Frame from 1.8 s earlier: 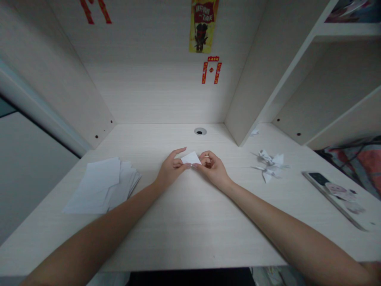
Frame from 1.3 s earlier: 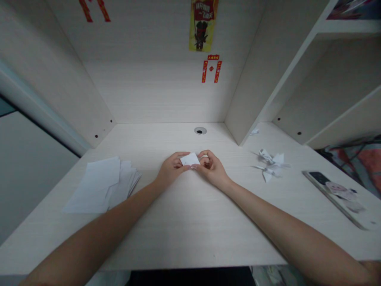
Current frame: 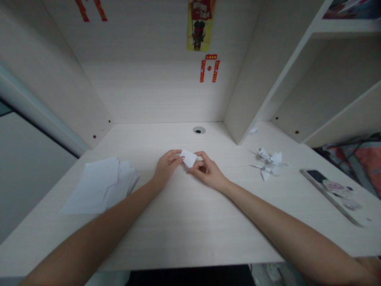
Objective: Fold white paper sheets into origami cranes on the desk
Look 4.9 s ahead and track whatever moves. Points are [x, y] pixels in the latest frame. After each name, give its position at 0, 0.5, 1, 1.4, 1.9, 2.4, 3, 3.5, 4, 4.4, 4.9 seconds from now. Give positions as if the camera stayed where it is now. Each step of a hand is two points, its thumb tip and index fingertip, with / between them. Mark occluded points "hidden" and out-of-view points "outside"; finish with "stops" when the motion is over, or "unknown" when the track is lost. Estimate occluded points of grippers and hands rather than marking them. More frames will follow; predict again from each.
white folded origami paper: [189, 158] [185, 165] [189, 155] [190, 157] stops
left hand: [185, 158]/[183, 153] [185, 159]/[186, 152] [188, 161]/[185, 151] [188, 163]/[189, 156] [188, 164]/[189, 157] [188, 163]/[189, 157] [188, 162]/[189, 157] [187, 162]/[188, 156] [186, 162]/[187, 154] stops
right hand: [191, 170]/[193, 158] [195, 165]/[187, 163] [195, 164]/[192, 155] [193, 165]/[192, 154] [193, 165]/[192, 160] [195, 162]/[194, 162] stops

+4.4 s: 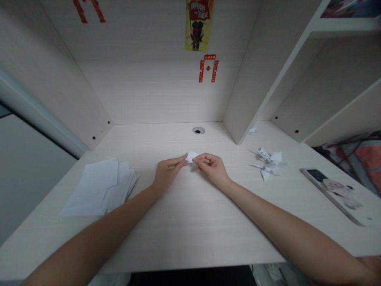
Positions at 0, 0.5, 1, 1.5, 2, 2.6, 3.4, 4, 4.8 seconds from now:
left hand: [187, 163]/[187, 156] [187, 162]/[187, 154] [187, 161]/[187, 154] [187, 161]/[187, 154] [189, 162]/[188, 156] [190, 163]/[189, 166] [191, 163]/[189, 167] [191, 165]/[191, 168] [192, 165]/[193, 171]
right hand: [195, 161]/[195, 162] [195, 161]/[195, 161] [195, 160]/[196, 161] [195, 161]/[197, 159] [195, 161]/[195, 158] [196, 161]/[196, 153] [196, 162]/[197, 152] [195, 163]/[198, 154] [192, 165]/[192, 167]

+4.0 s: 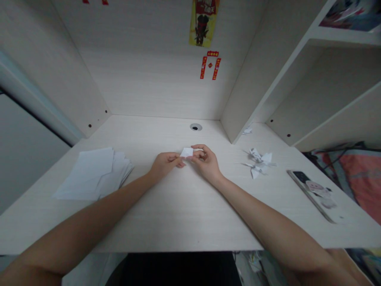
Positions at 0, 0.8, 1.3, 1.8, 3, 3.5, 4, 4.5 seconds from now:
right hand: [189, 157]/[193, 148] [186, 159]/[186, 161] [192, 153]/[189, 161] [190, 153]/[191, 161] [193, 151]/[193, 159] [189, 155]/[190, 148] [189, 157]/[185, 152] [187, 158]/[184, 153]

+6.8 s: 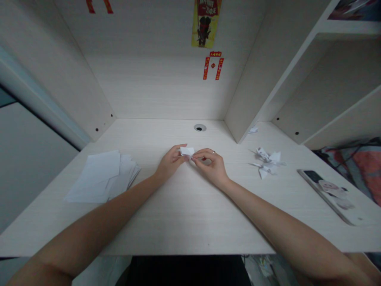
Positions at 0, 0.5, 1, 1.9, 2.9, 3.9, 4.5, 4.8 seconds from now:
left hand: [189, 157]/[186, 146] [190, 159]/[187, 148] [190, 159]/[187, 150] [191, 162]/[191, 155] [187, 158]/[187, 155] [189, 161]/[192, 155] [188, 159]/[191, 154] [186, 156]/[190, 151]
right hand: [194, 159]/[192, 158] [191, 162]/[191, 162] [197, 156]/[196, 156] [200, 154]/[200, 155] [202, 152]/[199, 148] [194, 162]/[190, 155] [195, 161]/[190, 155] [197, 159]/[193, 152]

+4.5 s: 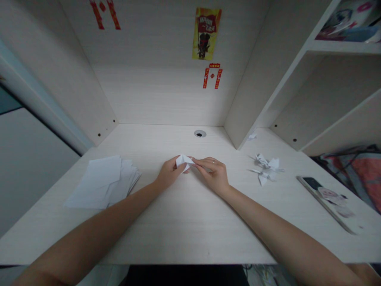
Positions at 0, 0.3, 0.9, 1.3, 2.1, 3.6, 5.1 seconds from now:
left hand: [189, 164]/[192, 160] [186, 162]/[190, 157] [185, 161]/[189, 156] [187, 164]/[190, 154] [190, 166]/[189, 152] [188, 166]/[191, 155] [186, 163]/[189, 157]

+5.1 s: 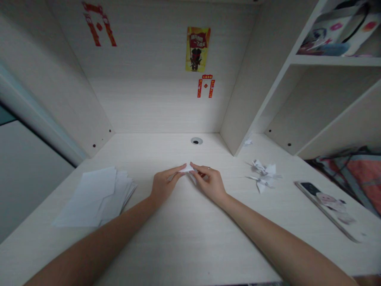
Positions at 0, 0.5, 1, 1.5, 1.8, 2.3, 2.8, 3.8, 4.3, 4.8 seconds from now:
right hand: [193, 173]/[190, 164] [193, 173]/[190, 164] [194, 172]/[191, 164] [194, 173]/[190, 165] [193, 173]/[190, 166] [193, 173]/[190, 166] [191, 176]/[188, 169] stops

